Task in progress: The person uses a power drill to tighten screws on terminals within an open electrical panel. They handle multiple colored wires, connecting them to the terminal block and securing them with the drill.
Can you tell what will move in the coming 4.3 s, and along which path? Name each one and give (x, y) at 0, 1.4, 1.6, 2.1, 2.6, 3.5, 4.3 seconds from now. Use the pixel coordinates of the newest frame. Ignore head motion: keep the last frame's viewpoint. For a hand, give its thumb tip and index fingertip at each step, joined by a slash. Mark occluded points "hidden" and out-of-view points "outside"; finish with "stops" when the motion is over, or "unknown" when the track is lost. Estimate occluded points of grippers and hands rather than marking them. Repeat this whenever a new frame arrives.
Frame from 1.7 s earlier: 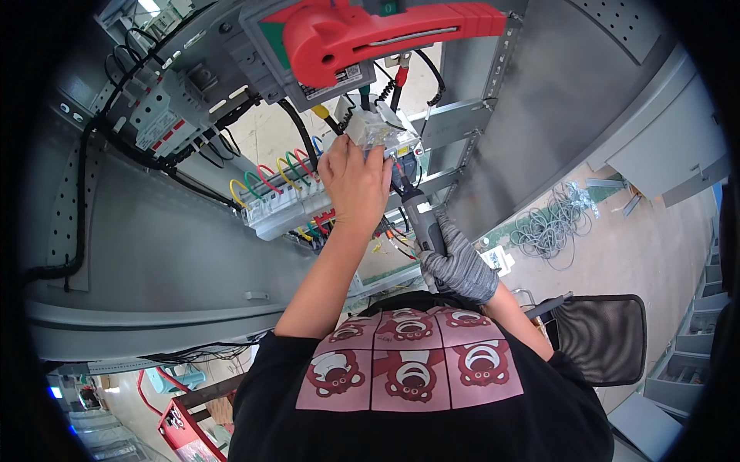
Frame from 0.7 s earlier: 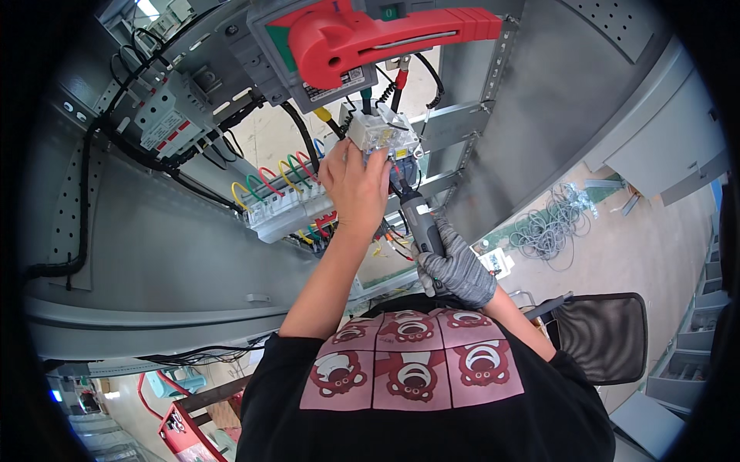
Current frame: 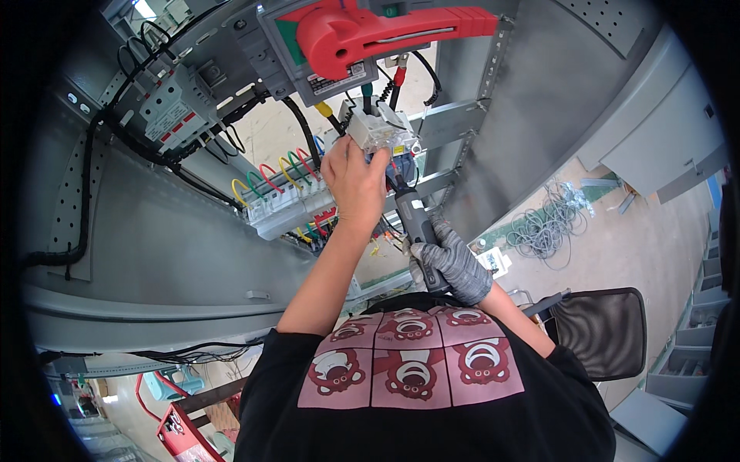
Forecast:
gray electric screwdriver: (417, 224) (413, 230) (414, 230) (409, 250) (418, 271) (497, 276) (481, 268)
black wire bundle with red ring terminals: (391, 229) (385, 225) (385, 224) (321, 161) (345, 180) (380, 186) (377, 182)
left hand: (379, 165)/(384, 154) (384, 169)/(383, 153) (384, 170)/(381, 153) (382, 179)/(375, 172) (389, 197)/(387, 192) (419, 220)/(427, 210) (432, 187)/(429, 177)
right hand: (416, 249)/(412, 222) (408, 254)/(403, 203) (407, 251)/(400, 207) (392, 239)/(402, 193) (395, 221)/(398, 179) (492, 242)/(487, 212) (467, 230)/(458, 196)

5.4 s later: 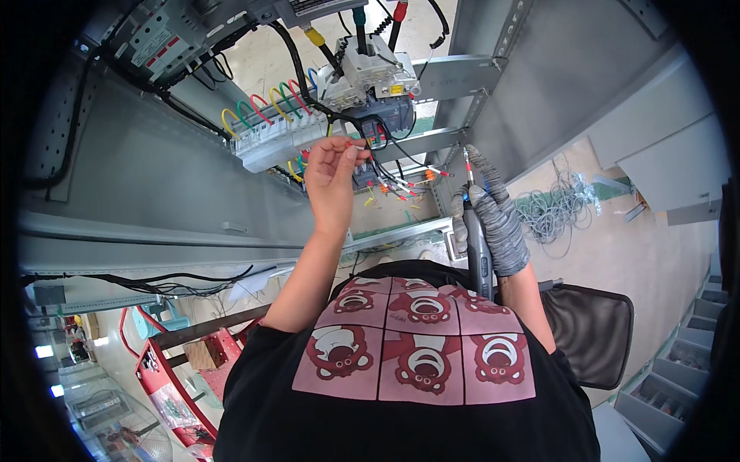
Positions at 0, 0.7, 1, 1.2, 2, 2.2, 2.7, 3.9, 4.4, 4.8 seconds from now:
gray electric screwdriver: (476, 234) (474, 232) (484, 237) (485, 244) (469, 244) (467, 241) (465, 232) (462, 217) stops
black wire bundle with red ring terminals: (372, 150) (378, 148) (396, 147) (384, 145) (379, 148) (377, 146) (372, 131) (364, 126) (366, 127) (370, 127)
left hand: (352, 149)/(349, 141) (365, 127)/(374, 130) (409, 137)/(410, 135) (435, 170)/(437, 150) (442, 162)/(447, 158) (441, 162)/(445, 159) (425, 159)/(426, 143) (418, 138)/(427, 134) (429, 139)/(435, 129) (438, 138)/(438, 130)
right hand: (470, 191)/(473, 155) (467, 187)/(466, 153) (480, 190)/(478, 158) (482, 196)/(478, 167) (464, 195)/(460, 167) (461, 193)/(458, 165) (456, 183)/(452, 155) (443, 174)/(439, 139) (450, 171)/(451, 133) (452, 169)/(452, 131)

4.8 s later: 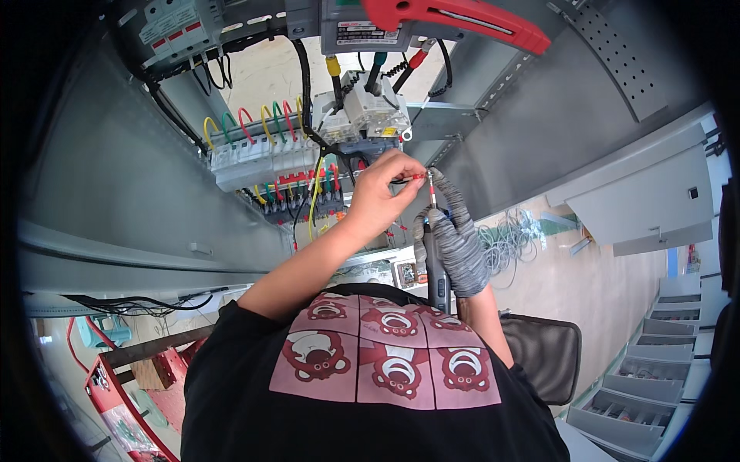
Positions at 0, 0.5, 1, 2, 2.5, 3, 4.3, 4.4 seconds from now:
gray electric screwdriver: (435, 256) (438, 259) (435, 258) (437, 254) (424, 244) (409, 233) (403, 238) (402, 238)
left hand: (419, 183)/(421, 175) (418, 180)/(421, 175) (419, 175)/(425, 178) (410, 175)/(416, 176) (395, 180)/(392, 172) (372, 180)/(376, 159) (368, 183)/(373, 164) (367, 183)/(373, 164)
right hand: (431, 214)/(434, 177) (432, 221)/(436, 182) (427, 218)/(431, 182) (424, 213)/(424, 177) (407, 191)/(404, 157) (393, 176)/(392, 144) (389, 181)/(387, 149) (389, 181)/(388, 149)

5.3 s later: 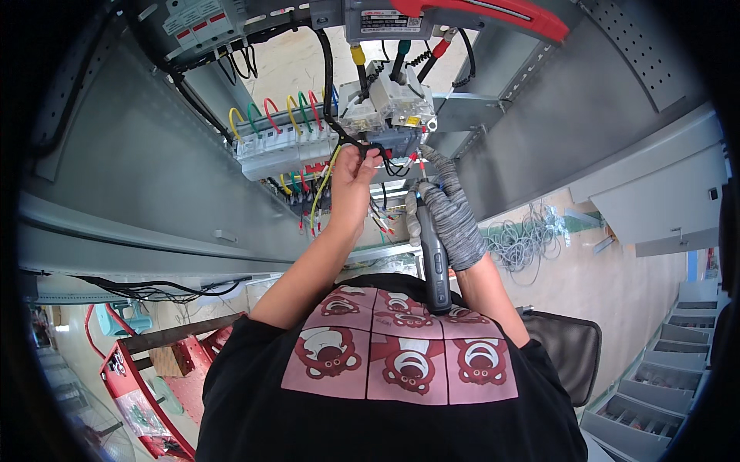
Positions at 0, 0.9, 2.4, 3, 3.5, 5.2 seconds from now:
gray electric screwdriver: (432, 246) (449, 253) (449, 254) (454, 252) (460, 249) (448, 225)
black wire bundle with red ring terminals: (378, 156) (397, 152) (390, 154) (390, 150) (402, 147) (394, 144)
left hand: (370, 157)/(369, 147) (385, 157)/(390, 150) (387, 183)/(379, 165) (391, 178)/(382, 156) (395, 157)/(389, 135) (397, 160)/(391, 140)
right hand: (420, 189)/(418, 153) (444, 194)/(449, 157) (445, 199)/(448, 159) (450, 198)/(448, 159) (457, 192)/(458, 154) (435, 170)/(433, 133)

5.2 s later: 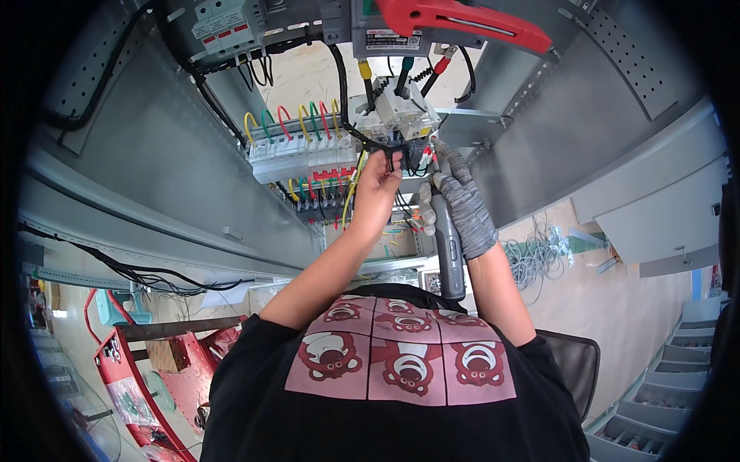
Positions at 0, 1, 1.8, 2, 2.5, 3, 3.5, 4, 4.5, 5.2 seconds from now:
gray electric screwdriver: (445, 233) (452, 262) (475, 278) (458, 265) (464, 278) (459, 281) (466, 293) (477, 292) (476, 297) (468, 290)
black wire bundle with red ring terminals: (398, 156) (400, 158) (414, 170) (414, 162) (399, 178) (398, 179) (412, 176) (414, 175) (418, 175) (426, 174)
left hand: (400, 171)/(394, 152) (403, 169)/(406, 163) (430, 181)/(428, 159) (432, 174)/(430, 148) (413, 188)/(412, 176) (421, 196)/(421, 188) (436, 199)/(440, 198) (439, 203)/(444, 209) (444, 216)/(450, 210) (450, 212)/(450, 205)
right hand: (434, 181)/(434, 145) (446, 213)/(443, 176) (484, 230)/(477, 203) (457, 216)/(449, 192) (468, 228)/(463, 204) (458, 238)/(458, 208) (459, 256)/(460, 222) (467, 263)/(463, 226) (462, 265)/(457, 227) (473, 257)/(450, 240)

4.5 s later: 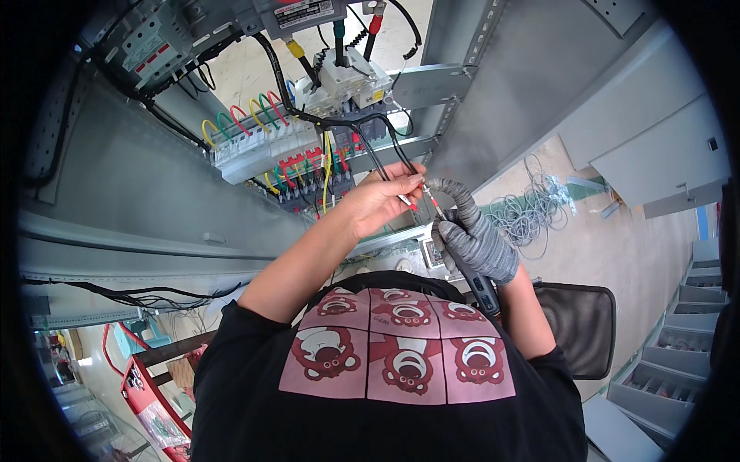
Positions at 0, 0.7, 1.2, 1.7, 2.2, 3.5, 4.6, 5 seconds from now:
gray electric screwdriver: (465, 259) (453, 253) (437, 252) (427, 265) (438, 267) (397, 210) (409, 196) (407, 196)
black wire bundle with red ring terminals: (382, 142) (389, 139) (385, 142) (388, 145) (389, 150) (361, 134) (375, 120) (405, 147)
left hand: (417, 178)/(423, 171) (421, 174)/(423, 166) (411, 176)/(422, 170) (419, 175)/(426, 156) (407, 167)/(406, 154) (363, 143)/(369, 120) (384, 150)/(362, 124) (419, 100)/(433, 95)
right hand: (444, 227)/(432, 187) (452, 216)/(425, 202) (433, 224)/(406, 197) (407, 237)/(392, 208) (416, 232)/(407, 205) (379, 166)/(383, 142) (385, 145)/(385, 124) (378, 145)/(378, 124)

